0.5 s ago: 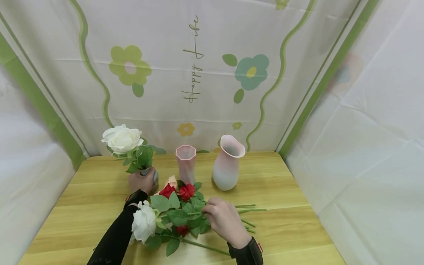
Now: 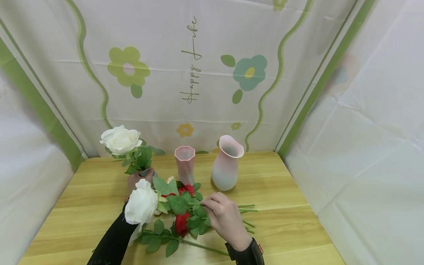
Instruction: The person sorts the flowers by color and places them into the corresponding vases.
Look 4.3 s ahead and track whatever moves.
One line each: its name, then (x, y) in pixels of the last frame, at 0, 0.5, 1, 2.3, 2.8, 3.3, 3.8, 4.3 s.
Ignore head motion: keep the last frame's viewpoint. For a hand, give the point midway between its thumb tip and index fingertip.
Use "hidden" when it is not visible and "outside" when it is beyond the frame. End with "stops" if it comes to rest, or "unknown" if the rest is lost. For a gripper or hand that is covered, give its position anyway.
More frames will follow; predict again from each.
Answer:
large white rose: (159, 202) (174, 174) (193, 155) (254, 134) (253, 132) (234, 130) (217, 128) (187, 121)
right hand: (201, 208) (203, 203) (204, 196) (214, 167) (209, 155) (188, 149) (173, 145) (155, 147)

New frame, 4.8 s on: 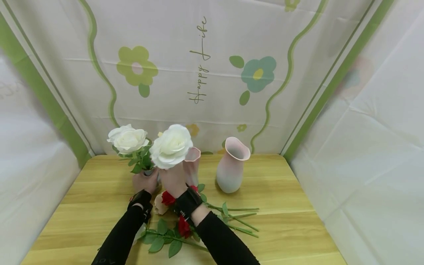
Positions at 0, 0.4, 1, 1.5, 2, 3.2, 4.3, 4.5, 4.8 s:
large white rose: (170, 147) (155, 157) (130, 149) stops
small white rose: (156, 235) (156, 235) (156, 235) (156, 235) (156, 235) (157, 235) (151, 251) stops
right hand: (155, 159) (153, 166) (146, 171) (159, 174) (172, 189) (178, 241) (174, 256) (176, 254) (180, 250)

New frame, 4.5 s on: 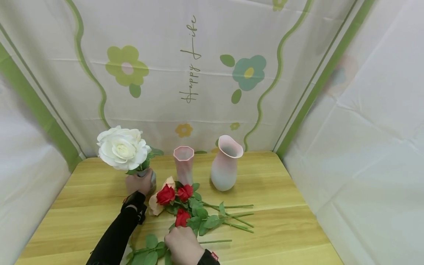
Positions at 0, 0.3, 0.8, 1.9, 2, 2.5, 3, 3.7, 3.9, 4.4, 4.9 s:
small white rose: (146, 251) (147, 253) (153, 244) (165, 211) (165, 211) (164, 206) (171, 187) (204, 160) (215, 152) (225, 151) (234, 156)
right hand: (172, 254) (175, 250) (189, 235) (199, 210) (198, 210) (196, 206) (199, 197) (202, 191) (202, 190) (201, 182) (202, 176)

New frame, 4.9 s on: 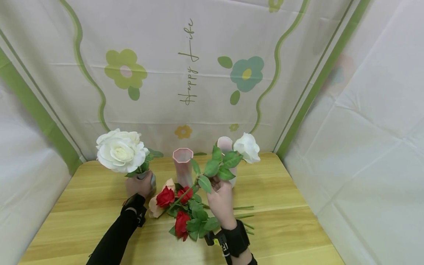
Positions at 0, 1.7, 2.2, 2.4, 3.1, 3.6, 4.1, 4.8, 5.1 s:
small white rose: (232, 158) (218, 137) (212, 140) (204, 142) (181, 145) (184, 145) (180, 142) (166, 134) (159, 141)
right hand: (200, 177) (191, 153) (179, 153) (175, 158) (160, 153) (160, 153) (160, 153) (154, 156) (149, 156)

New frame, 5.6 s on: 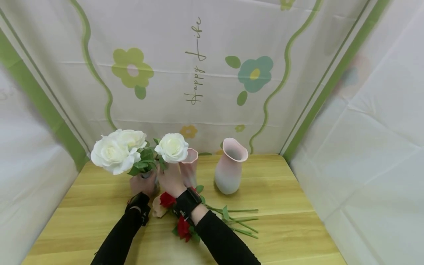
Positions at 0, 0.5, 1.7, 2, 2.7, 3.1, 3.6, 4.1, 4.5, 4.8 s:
small white rose: (170, 149) (164, 145) (152, 155) (153, 156) (152, 145) stops
right hand: (155, 161) (152, 159) (147, 166) (149, 169) (166, 181) (189, 193) (204, 201) (213, 202) (218, 205) (220, 210)

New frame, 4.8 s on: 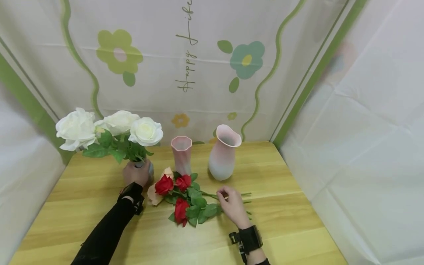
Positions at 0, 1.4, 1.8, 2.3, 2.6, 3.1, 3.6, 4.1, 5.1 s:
red rose: (185, 183) (185, 183) (185, 183) (185, 183) (185, 183) (185, 183) (185, 183) (187, 184) (197, 184)
left hand: (142, 165) (177, 166) (179, 153) (180, 143) (185, 146) stops
right hand: (216, 196) (219, 192) (216, 191) (210, 191) (207, 189) (203, 193) (205, 196) (209, 196) (222, 196)

